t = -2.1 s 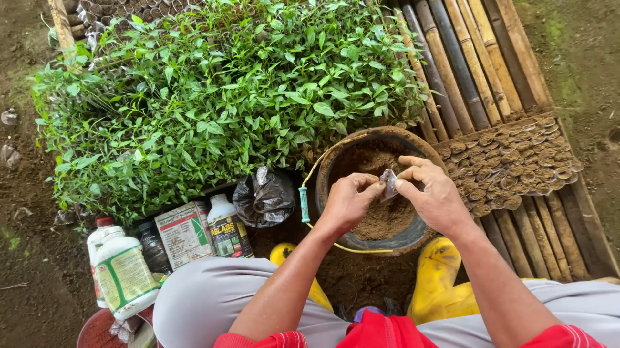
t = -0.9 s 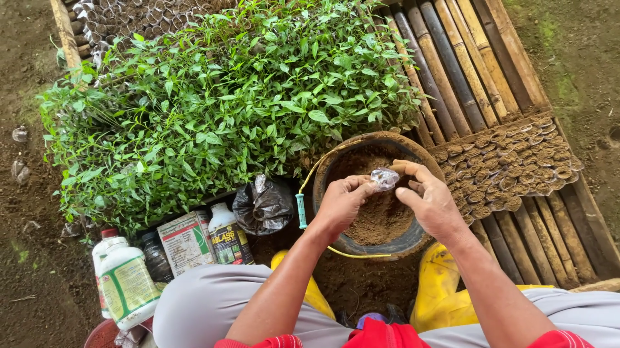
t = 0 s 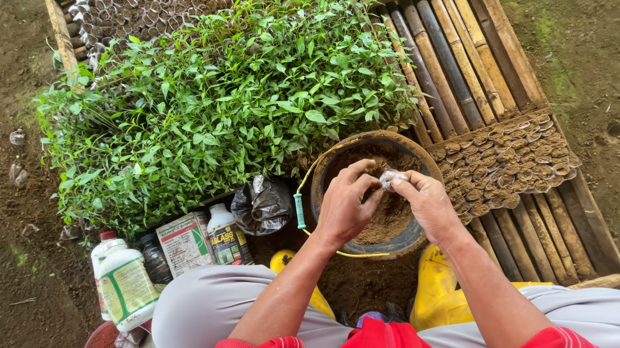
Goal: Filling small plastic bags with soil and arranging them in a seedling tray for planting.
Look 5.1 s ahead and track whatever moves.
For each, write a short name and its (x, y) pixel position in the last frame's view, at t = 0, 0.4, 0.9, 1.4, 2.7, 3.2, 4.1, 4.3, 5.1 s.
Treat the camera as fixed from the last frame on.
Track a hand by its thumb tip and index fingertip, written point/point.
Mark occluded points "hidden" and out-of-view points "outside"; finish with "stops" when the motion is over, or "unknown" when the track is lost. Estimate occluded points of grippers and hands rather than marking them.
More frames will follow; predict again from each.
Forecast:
small clear plastic seedling bag: (391, 180) (389, 177) (390, 179) (384, 183) (388, 180) (388, 180) (358, 169) (358, 167) (371, 192)
left hand: (379, 193)/(378, 185) (378, 185)/(376, 183) (379, 187)/(378, 184) (371, 183)/(372, 180) (383, 198)/(385, 171) (383, 196)/(386, 172) (357, 185)/(358, 164) (358, 184)/(359, 163) (361, 209)/(373, 198)
right hand: (390, 179)/(388, 184) (380, 185)/(384, 185) (384, 186)/(386, 180) (387, 192)/(388, 190) (397, 178)/(390, 177) (393, 180)/(388, 179) (366, 206)/(371, 179) (367, 217)/(368, 200) (411, 144)/(394, 156)

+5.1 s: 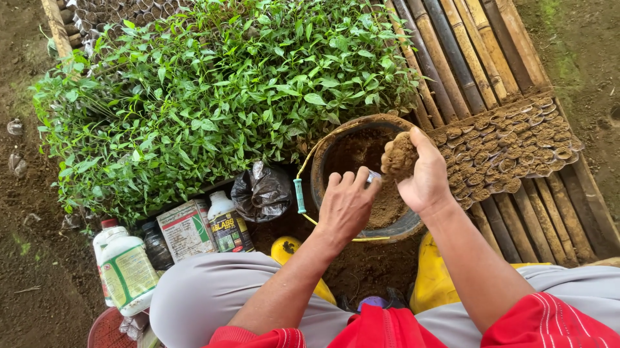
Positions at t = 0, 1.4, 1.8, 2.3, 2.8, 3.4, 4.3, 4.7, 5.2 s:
left hand: (363, 194)/(375, 183) (357, 195)/(366, 177) (356, 193)/(363, 184) (354, 192)/(363, 177) (358, 193)/(368, 178) (358, 194)/(363, 187) (360, 188)/(360, 159) (376, 189)/(371, 160) (387, 183)/(386, 167)
right hand: (414, 127)/(396, 140) (355, 211)/(356, 206) (395, 175)/(367, 160) (392, 174)/(372, 162) (361, 210)/(366, 211) (397, 172)/(370, 158) (367, 184)/(364, 168) (366, 184)/(367, 171) (397, 172)/(371, 162)

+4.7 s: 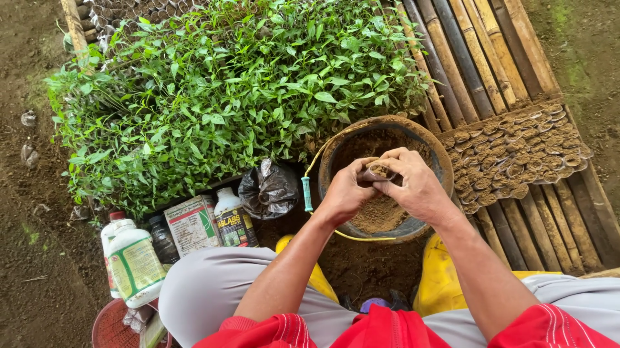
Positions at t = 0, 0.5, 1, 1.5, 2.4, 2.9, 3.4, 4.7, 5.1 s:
small clear plastic seedling bag: (379, 172) (380, 172) (378, 176) (378, 173) (376, 172) (379, 175) (385, 181) (380, 170) (559, 153)
left hand: (383, 189)/(379, 160) (394, 183)/(393, 167) (397, 189)/(394, 169) (391, 188)/(390, 169) (389, 187)/(390, 163) (393, 190)/(391, 169) (395, 194)/(396, 176) (388, 190)/(384, 148) (404, 180)/(389, 141)
right hand: (373, 184)/(374, 171) (405, 173)/(379, 161) (407, 171)/(376, 172) (405, 166)/(368, 163) (361, 209)/(371, 190) (427, 133)/(415, 149) (415, 131)/(410, 155) (390, 179)/(391, 161) (543, 155)/(547, 154)

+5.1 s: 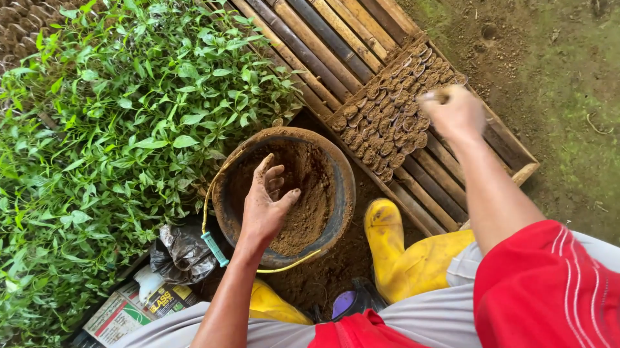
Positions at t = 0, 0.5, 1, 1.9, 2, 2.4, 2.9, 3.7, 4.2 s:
small clear plastic seedling bag: (433, 99) (440, 134) (438, 133) hidden hidden hidden hidden hidden hidden
left hand: (299, 194)/(271, 158) (302, 190)/(275, 155) (303, 187)/(278, 154) (291, 177)/(285, 194) (282, 188)/(278, 210) (253, 234)/(254, 207) (242, 215)/(236, 199) (213, 220)/(207, 207) (163, 226)/(161, 218)
right hand: (420, 106)/(425, 102) (444, 131)/(448, 138) (441, 128)/(437, 133) unknown

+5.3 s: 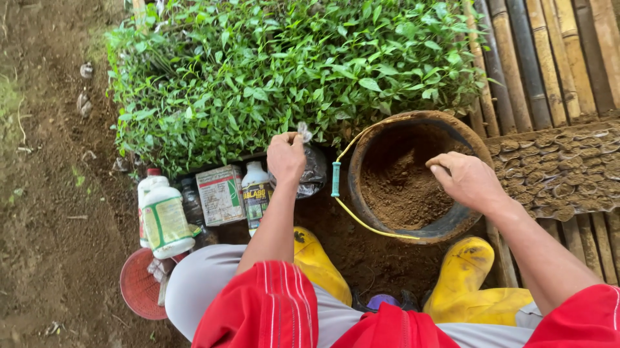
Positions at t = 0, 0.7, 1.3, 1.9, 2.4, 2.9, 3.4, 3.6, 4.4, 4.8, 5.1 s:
small clear plastic seedling bag: (303, 132) (412, 149) (392, 151) (403, 156) (400, 154) (392, 156) (391, 168) (396, 173) stops
left hand: (300, 139)/(300, 139) (403, 161)/(395, 141) (395, 163)/(389, 164) (393, 158)/(392, 158) (396, 157)/(397, 151) (398, 166)/(391, 155) (392, 187)/(393, 173) stops
right hand: (433, 167)/(431, 165) (420, 158)/(421, 157) (413, 157)/(409, 148) (411, 155)/(410, 155) (410, 155)/(408, 154) (421, 181)/(429, 171) (405, 198)/(404, 190) (438, 145)/(426, 149) (429, 170)/(405, 161) (394, 209)/(400, 205) (417, 182)/(416, 172)

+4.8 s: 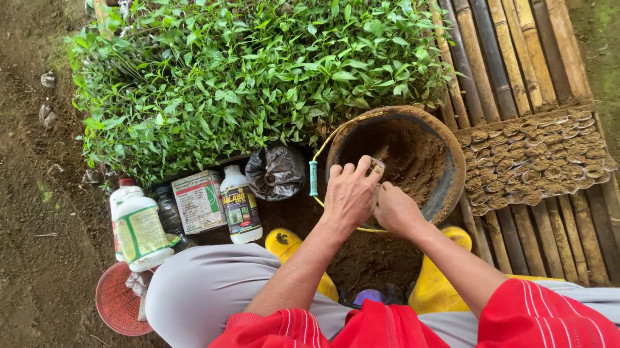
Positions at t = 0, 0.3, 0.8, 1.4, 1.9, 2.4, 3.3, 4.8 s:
left hand: (373, 185)/(378, 169) (372, 185)/(374, 171) (372, 185)/(372, 178) (375, 179)/(382, 166) (386, 183)/(384, 160) (379, 176)/(381, 159) (384, 183)/(386, 164) (385, 181)/(389, 163)
right hand: (375, 204)/(380, 200) (394, 175)/(393, 166) (397, 173)/(374, 163) (382, 175)/(377, 167) (377, 178)/(371, 162) (406, 168)/(372, 165) (418, 140)/(407, 153) (408, 163)/(382, 167)

